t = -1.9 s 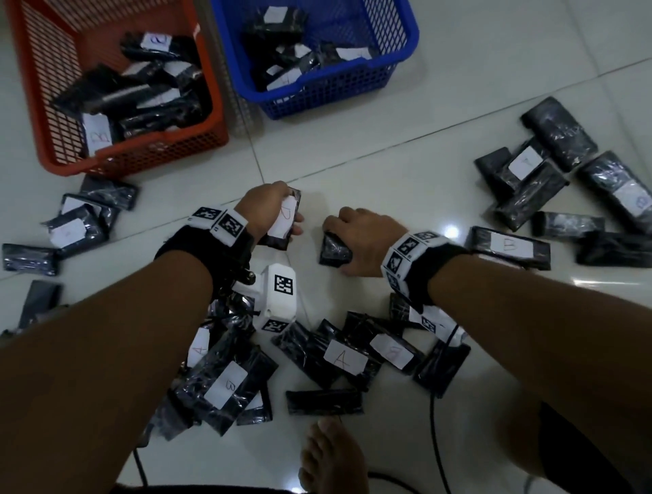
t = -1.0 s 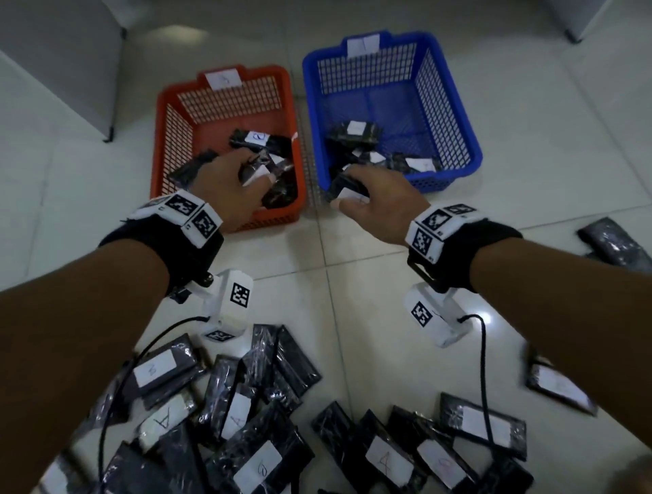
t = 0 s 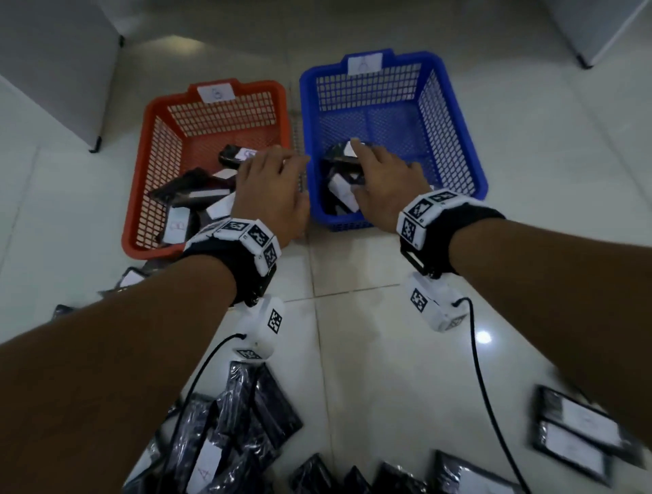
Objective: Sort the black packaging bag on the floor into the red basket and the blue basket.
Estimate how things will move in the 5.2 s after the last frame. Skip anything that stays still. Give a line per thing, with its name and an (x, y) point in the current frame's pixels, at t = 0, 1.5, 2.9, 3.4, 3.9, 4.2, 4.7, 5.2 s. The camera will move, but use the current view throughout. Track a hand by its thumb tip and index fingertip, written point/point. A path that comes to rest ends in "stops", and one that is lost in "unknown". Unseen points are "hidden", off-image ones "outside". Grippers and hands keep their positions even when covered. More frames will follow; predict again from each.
black packet with white A label: hidden (647, 261) (260, 198) (368, 158) (355, 157) (365, 165) (381, 179) (381, 179)
long black packet with white label: hidden outside (378, 195) (425, 173) (379, 137) (261, 162) (195, 185) (235, 167)
left hand: (303, 196)/(301, 164) outside/(640, 271) (272, 198)/(264, 206) (372, 164)/(374, 168) (343, 160)/(338, 140) (267, 241)/(243, 232) (204, 254)/(193, 249) (249, 401)/(230, 373)
right hand: (354, 187)/(357, 140) outside (350, 166)/(361, 156) (416, 129)/(411, 135) (385, 143)/(384, 119) (270, 169)/(255, 144) (199, 198)/(176, 178) (254, 359)/(252, 365)

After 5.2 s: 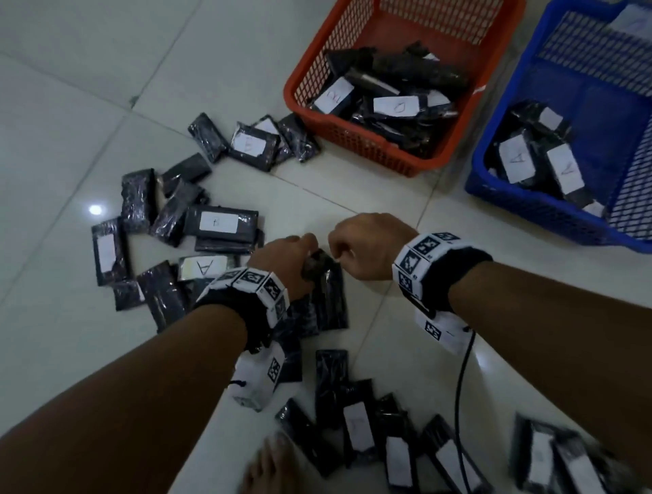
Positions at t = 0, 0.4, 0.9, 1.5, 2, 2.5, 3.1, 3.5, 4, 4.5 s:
small black packet with white label: (316, 267) (277, 229) (316, 235) (345, 197) (403, 100) (426, 80) hidden hidden hidden hidden
black packet with white A label: (331, 296) (323, 304) (362, 278) (397, 209) (483, 126) (517, 151) stops
small glossy black packet: (208, 136) (208, 136) (208, 136) (208, 136) (208, 136) (208, 136) (208, 136) (208, 136) (217, 128) (261, 139)
black packet with white B label: (253, 146) (253, 146) (253, 146) (253, 146) (253, 146) (253, 146) (253, 146) (253, 146) (259, 146) (312, 173)
left hand: (317, 282)/(313, 252) (279, 243)/(273, 225) (318, 241)/(317, 246) (355, 177)/(344, 198) (413, 104)/(395, 99) (414, 96)/(438, 40) (242, 175)/(232, 143) (220, 169)/(214, 150) (231, 132)/(194, 120) (269, 146)/(264, 156)
right hand: (345, 255)/(339, 258) (337, 333)/(293, 289) (360, 268)/(356, 235) (394, 176)/(388, 202) (481, 126)/(482, 112) (539, 132)/(540, 102) (321, 155)/(316, 124) (257, 154)/(258, 137) (264, 159)/(261, 128) (293, 173)/(310, 161)

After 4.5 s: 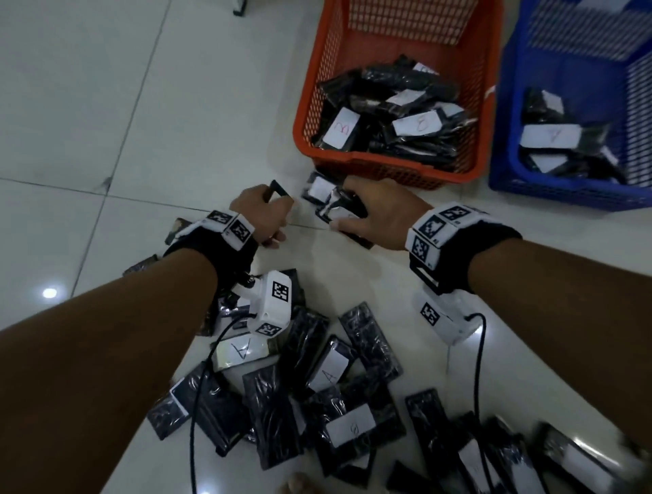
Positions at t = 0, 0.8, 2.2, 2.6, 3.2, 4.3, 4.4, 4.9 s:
small glossy black packet: (276, 193) (478, 106) (635, 129) hidden hidden hidden hidden hidden
black packet with white B label: (344, 215) (595, 99) (448, 100) stops
small black packet with white A label: (321, 189) (321, 189) hidden hidden (341, 201) (391, 213) (391, 213) (439, 188)
small glossy black packet: (305, 174) (305, 174) hidden hidden hidden (369, 228) (358, 218) (430, 134)
left hand: (289, 198)/(284, 209) (493, 92)/(462, 106) outside (578, 117)/(556, 98) (325, 292)/(303, 270) (386, 241)/(373, 233) (388, 230)/(375, 223) (511, 119)/(478, 118)
right hand: (332, 223)/(342, 203) (601, 113)/(608, 94) outside outside (380, 236)/(368, 211) (420, 226)/(413, 201) (422, 223)/(419, 209) (507, 190)/(507, 173)

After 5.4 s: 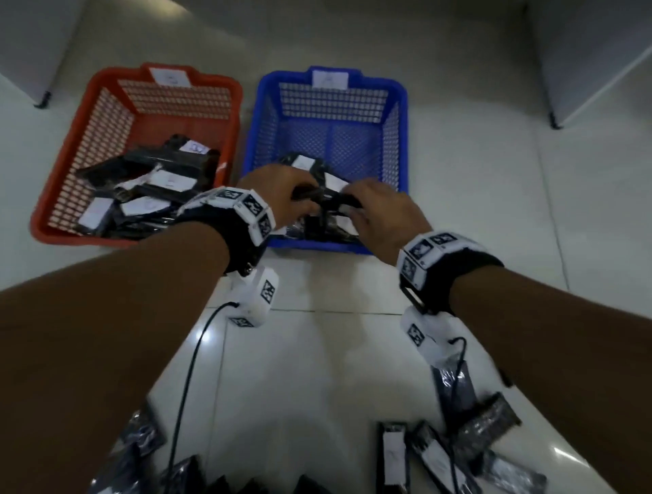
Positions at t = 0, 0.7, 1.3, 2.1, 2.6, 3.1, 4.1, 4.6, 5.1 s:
crinkled black packet with A label: outside outside outside outside (4, 298) (196, 203) (291, 182) stops
small black packet with white label: outside outside outside outside (18, 263) (225, 183) hidden hidden hidden
wide black packet with B label: (2, 384) (2, 384) (2, 384) (2, 384) (2, 384) (2, 384) (2, 384) (2, 384) (39, 379)
narrow black packet with A label: (136, 418) (136, 418) (136, 418) (136, 418) (136, 418) (136, 418) (136, 418) (136, 418) (108, 367)
left hand: (317, 204)/(318, 189) (61, 271)/(40, 241) outside outside outside (184, 217)/(184, 200) (122, 290)/(115, 252) (6, 439)/(1, 415) (45, 389)/(21, 372)
right hand: (349, 208)/(345, 196) (146, 233)/(145, 197) outside outside (8, 274)/(17, 255) (226, 191)/(227, 175) (195, 249)/(192, 219) (74, 408)/(90, 371) (109, 389)/(96, 356)

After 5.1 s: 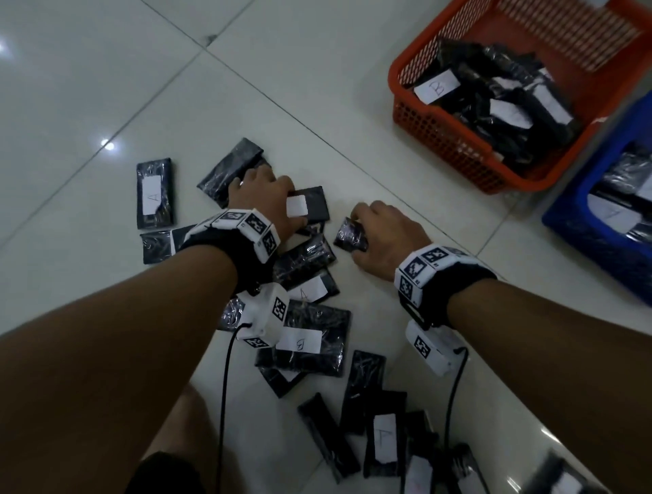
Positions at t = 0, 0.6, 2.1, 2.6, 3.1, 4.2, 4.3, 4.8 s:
wide black packet with B label: (298, 206) (349, 202) (531, 112) (519, 104) stops
narrow black packet with A label: (351, 234) (419, 238) outside hidden hidden hidden hidden hidden
black packet with white A label: (155, 193) (155, 193) hidden hidden hidden (218, 163) (223, 140) (406, 87)
black packet with red B on label: (230, 170) (230, 170) (230, 170) (230, 170) (230, 170) (274, 143) (301, 138) (517, 102)
left hand: (304, 217)/(288, 190) (360, 176)/(365, 198) (562, 128)/(564, 79) (554, 132)/(558, 83) (240, 177)/(215, 133) (210, 174)/(198, 171) (224, 153)/(208, 149) (439, 89)/(425, 87)
right hand: (353, 255)/(354, 219) (422, 196)/(406, 215) outside (643, 170)/(651, 144) (316, 153)/(314, 121) (264, 118)/(267, 131) (287, 97)/(290, 123) (519, 107)/(530, 93)

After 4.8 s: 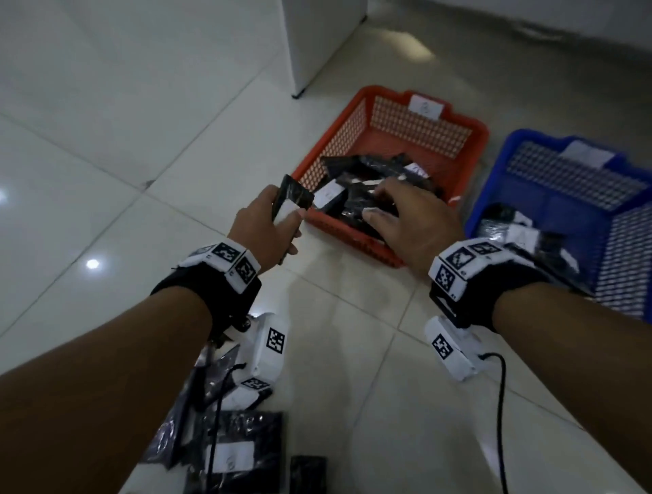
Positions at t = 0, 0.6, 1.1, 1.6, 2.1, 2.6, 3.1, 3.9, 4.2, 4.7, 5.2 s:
black packet with white A label: (290, 203) (366, 181) (584, 255) (521, 238) (521, 238) (521, 238) (521, 238) (521, 238) (521, 238) hidden hidden
black packet with red B on label: (369, 204) (387, 195) (400, 188) stops
slim black packet: (219, 303) (219, 303) (219, 303) (219, 303) (219, 303) (219, 303) (228, 280) (300, 252) (380, 238) (505, 240) hidden
slim glossy black packet: hidden hidden hidden hidden hidden (198, 328) (246, 275) (327, 259) (452, 274) (613, 272) hidden
left hand: (302, 207)/(294, 205) (380, 185)/(378, 168) (616, 266)/(625, 245) (553, 255)/(556, 225) (259, 318)/(247, 282) (170, 329)/(174, 301) (197, 297)/(195, 284) (309, 247)/(298, 263) (422, 247)/(398, 247) (544, 253)/(541, 237) (530, 248)/(554, 202)
right hand: (366, 210)/(374, 197) (432, 172)/(433, 147) outside (635, 285)/outside (335, 279)/(341, 249) (206, 341)/(207, 321) (258, 278)/(258, 266) (328, 272)/(334, 259) (448, 286)/(459, 279) (622, 290)/(613, 267) (615, 273)/(614, 235)

